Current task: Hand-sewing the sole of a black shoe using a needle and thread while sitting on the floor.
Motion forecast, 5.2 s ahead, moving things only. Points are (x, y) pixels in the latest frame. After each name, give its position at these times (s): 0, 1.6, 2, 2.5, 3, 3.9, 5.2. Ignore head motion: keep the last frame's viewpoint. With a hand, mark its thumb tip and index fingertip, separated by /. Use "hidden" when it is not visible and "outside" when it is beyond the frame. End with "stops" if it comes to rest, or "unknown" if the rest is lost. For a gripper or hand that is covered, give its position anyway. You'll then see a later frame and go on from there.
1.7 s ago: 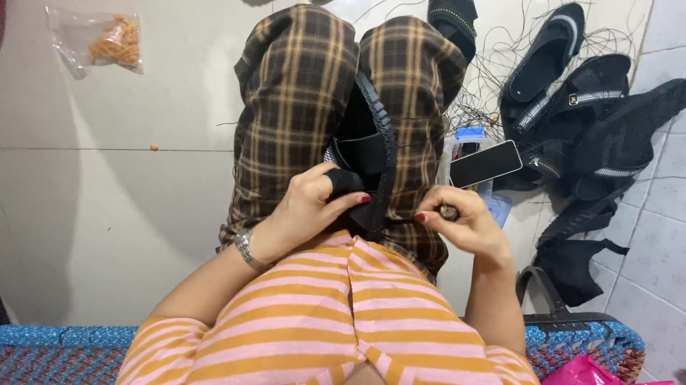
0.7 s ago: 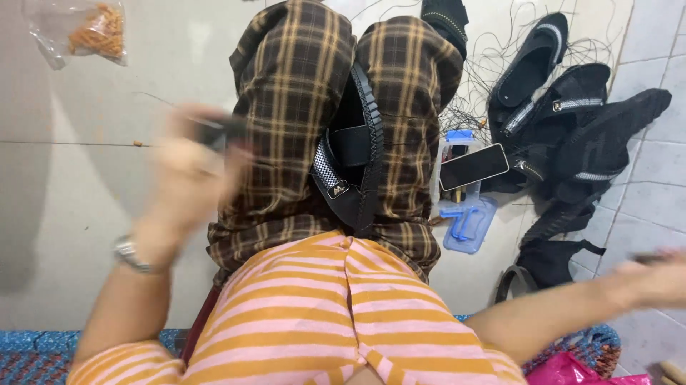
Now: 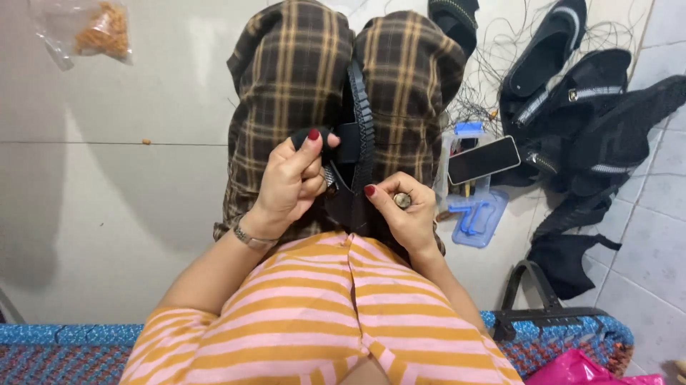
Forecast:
black sandal with ridged sole: (352, 148) (352, 148) (355, 150) (371, 148) (364, 146) (350, 147) (356, 150)
wooden-handled sewing awl: (402, 200) (400, 204) (406, 197) (417, 200) (399, 197) (428, 217) (413, 219)
black sewing thread: (349, 186) hidden (181, 150) (181, 150) (181, 150) (342, 189) (354, 198)
right hand: (367, 188)/(373, 196) (412, 226)/(387, 192) (400, 212)/(371, 183) (414, 221)/(388, 179) (406, 205)/(379, 184) (360, 198)/(353, 190) (394, 230)/(396, 195)

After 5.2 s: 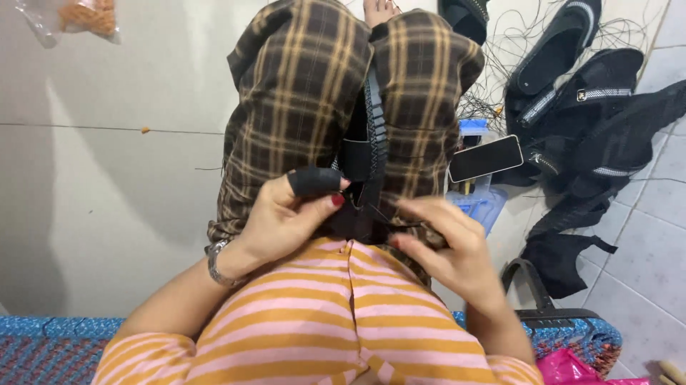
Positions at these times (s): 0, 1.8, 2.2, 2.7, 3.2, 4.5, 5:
wooden-handled sewing awl: (420, 232) hidden (552, 211) (416, 207) (395, 190) (384, 318) (414, 207)
black sewing thread: (358, 205) (288, 165) (429, 194) (363, 183) hidden hidden hidden
left hand: (341, 205)/(343, 183) (239, 147)/(233, 150) (313, 193)/(289, 203) (335, 144)/(356, 161) (262, 180)/(279, 149) (301, 234)/(330, 225) (237, 191)/(215, 152)
right hand: (399, 242)/(403, 206) outside/(680, 218) (507, 188)/(509, 190) (382, 193)/(387, 204) (375, 168)/(420, 114) (364, 335)/(333, 293) (404, 220)/(380, 190)

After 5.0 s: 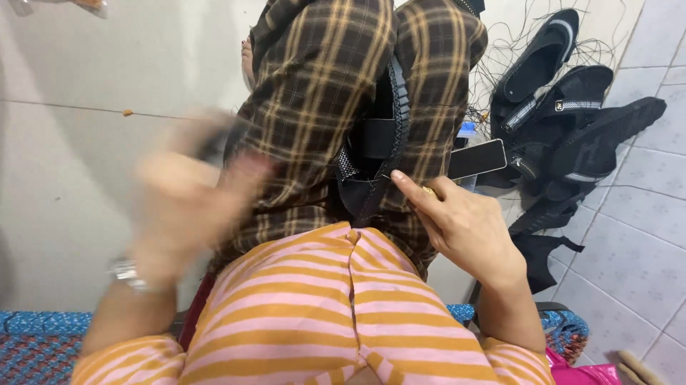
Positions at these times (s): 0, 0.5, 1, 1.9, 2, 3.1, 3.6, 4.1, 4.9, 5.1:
wooden-handled sewing awl: (429, 192) (432, 194) (420, 199) (401, 186) (404, 187) (445, 209) (461, 202) (408, 213) (435, 204) (440, 189)
black sewing thread: hidden hidden hidden (340, 199) (347, 199) (410, 197) (422, 198) (365, 178) (387, 187) (411, 177)
left hand: (260, 166)/(236, 125) (382, 200)/(350, 197) (385, 201)/(356, 201) (326, 203)/(305, 202) (335, 208)/(311, 207) (374, 179)/(374, 166) (381, 173)/(364, 154) (344, 183)/(334, 190) (351, 206)/(305, 199) (369, 205)/(354, 195)
right hand: (417, 205)/(397, 175) (425, 213)/(400, 171) (422, 218)/(402, 176) (410, 206)/(407, 189) (411, 206)/(409, 191) (411, 206)/(414, 202) (426, 199)/(428, 202) (378, 203)/(373, 191) (410, 192)/(421, 169) (405, 177)/(406, 183)

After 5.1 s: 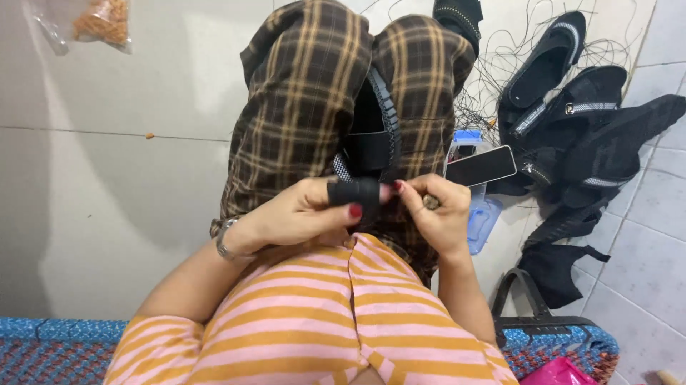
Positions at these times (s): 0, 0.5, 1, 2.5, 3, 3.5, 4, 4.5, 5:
wooden-handled sewing awl: (430, 201) (423, 193) (402, 281) (408, 197) (399, 193) (393, 189) (428, 209) (428, 207) (423, 203)
black sewing thread: (390, 188) (372, 185) hidden (217, 109) (217, 109) (209, 107) (221, 94) (308, 152) (383, 203)
left hand: (356, 217)/(343, 208) (356, 179)/(324, 192) (360, 232)/(341, 218) (367, 216)/(355, 147) (364, 210)/(351, 151) (346, 211)/(355, 195) (351, 211)/(362, 195) (358, 193)/(357, 183) (362, 190)/(360, 185)
right hand: (395, 190)/(397, 195) (386, 183)/(390, 185) (375, 275)/(367, 267) (410, 214)/(389, 176) (396, 204)/(383, 178) (396, 196)/(394, 186) (432, 226)/(402, 203) (392, 213)/(395, 211) (391, 206)/(397, 216)

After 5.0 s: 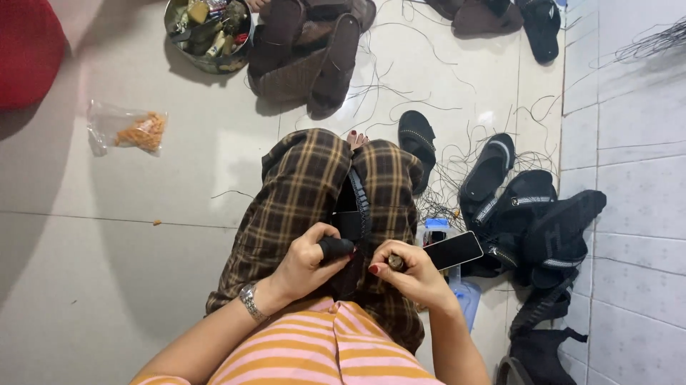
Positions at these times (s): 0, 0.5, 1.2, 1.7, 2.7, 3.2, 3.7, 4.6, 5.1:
wooden-handled sewing awl: (394, 261) (431, 261) (571, 292) (653, 310) (391, 260) (393, 259) (399, 251) (393, 255) (365, 248)
black sewing thread: (364, 263) (390, 268) (343, 245) (292, 232) (353, 253) (354, 248) (205, 213) (244, 211) (244, 211)
left hand: (347, 254)/(345, 250) (356, 261)/(353, 256) (317, 258)/(321, 233) (251, 206)/(243, 185) (337, 249)/(305, 256) (338, 243)/(315, 252) (164, 213)/(154, 211) (348, 275)/(347, 258) (336, 273)/(337, 260)
right hand: (370, 264)/(376, 273) (411, 266)/(414, 271) (363, 256)/(359, 252) (671, 300)/(661, 304) (365, 252)/(366, 255) (368, 252)/(370, 255) (395, 273)/(376, 244) (392, 278)/(368, 242) (364, 256)/(358, 244)

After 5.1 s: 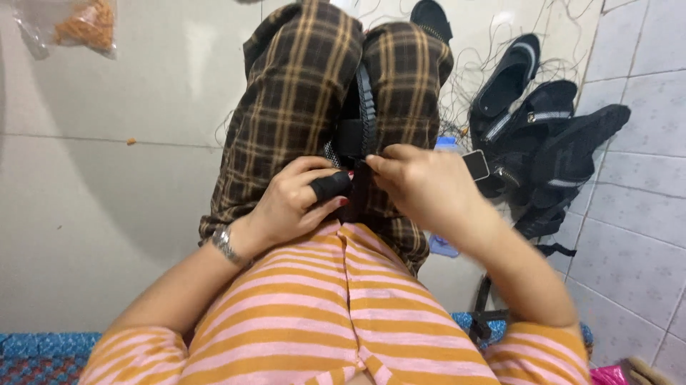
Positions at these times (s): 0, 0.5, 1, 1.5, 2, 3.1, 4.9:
wooden-handled sewing awl: (375, 166) (417, 189) (402, 177) (389, 167) (384, 168) (421, 177) hidden
black sewing thread: (223, 128) (328, 181) (352, 181) (355, 177) (356, 181) (375, 178) (183, 106)
left hand: (340, 194)/(341, 180) (320, 181)/(318, 177) (344, 174)/(345, 164) (348, 174)/(346, 171) (347, 174)/(347, 173) (364, 160)/(350, 158) (119, 65)/(84, 33)
right hand: (375, 175)/(367, 161) (338, 217)/(336, 188) (382, 184)/(377, 170) (392, 171)/(392, 169) (398, 176)/(388, 169) (382, 187)/(386, 183) (601, 155)/(608, 148)

